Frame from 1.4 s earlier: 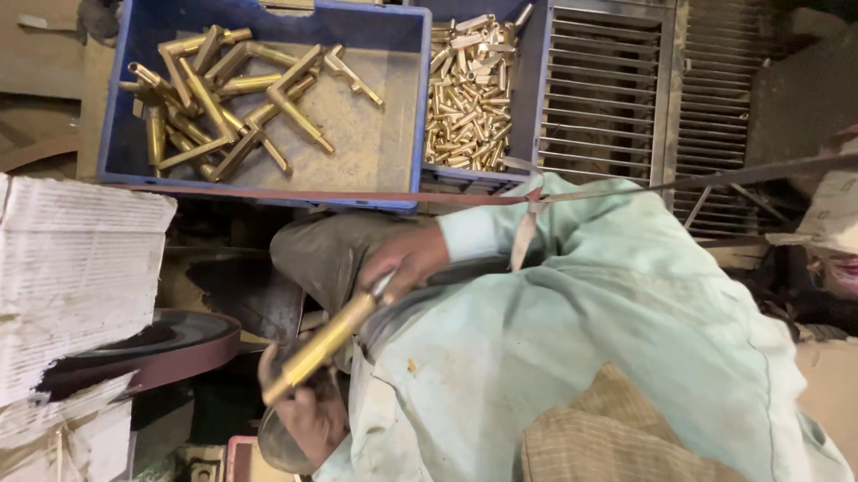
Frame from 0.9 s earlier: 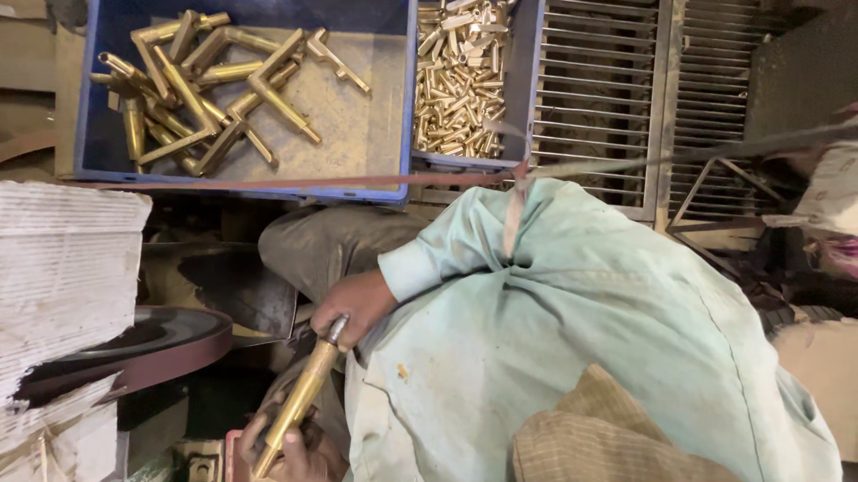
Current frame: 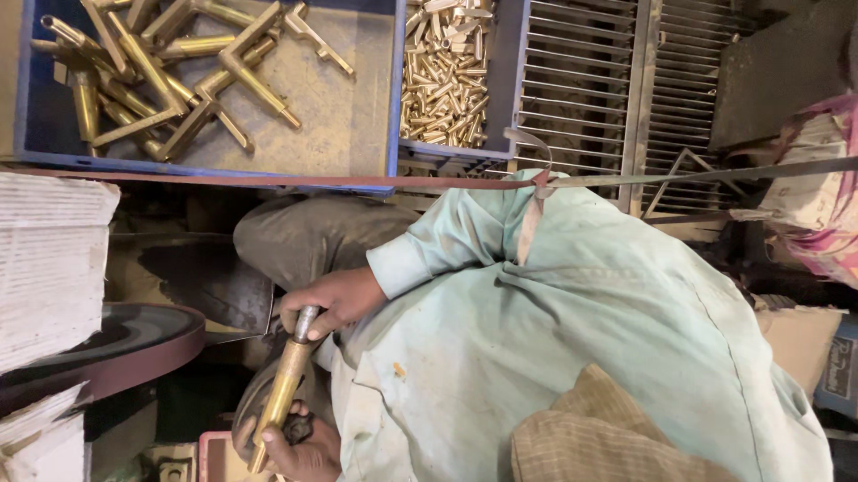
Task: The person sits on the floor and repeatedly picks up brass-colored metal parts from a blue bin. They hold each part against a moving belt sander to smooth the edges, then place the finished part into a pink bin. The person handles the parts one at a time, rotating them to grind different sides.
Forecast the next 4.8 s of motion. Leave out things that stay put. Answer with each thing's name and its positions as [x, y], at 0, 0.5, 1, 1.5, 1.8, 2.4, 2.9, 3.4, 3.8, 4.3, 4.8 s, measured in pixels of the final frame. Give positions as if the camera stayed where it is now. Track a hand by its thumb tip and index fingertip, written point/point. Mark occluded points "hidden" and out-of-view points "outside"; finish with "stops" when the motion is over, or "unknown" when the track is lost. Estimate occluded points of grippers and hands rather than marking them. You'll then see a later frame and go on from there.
L-shaped brass part with steel end: [286, 386] [279, 401] outside [160, 465] [165, 445] [170, 442] [165, 447] outside outside [159, 467] [166, 457]
left hand: [264, 432]/[252, 421] [266, 443]/[242, 430] outside outside [146, 481]/[154, 469] [147, 479]/[157, 464] outside/[155, 471] outside outside outside outside
right hand: [314, 343]/[296, 333] [310, 349]/[295, 337] [214, 430]/[181, 422] [177, 406]/[169, 395] [171, 392]/[171, 380] [172, 387]/[172, 378] [165, 396]/[164, 387] [197, 451]/[170, 449] [190, 439]/[167, 430] [165, 412]/[153, 407] [162, 406]/[160, 398]

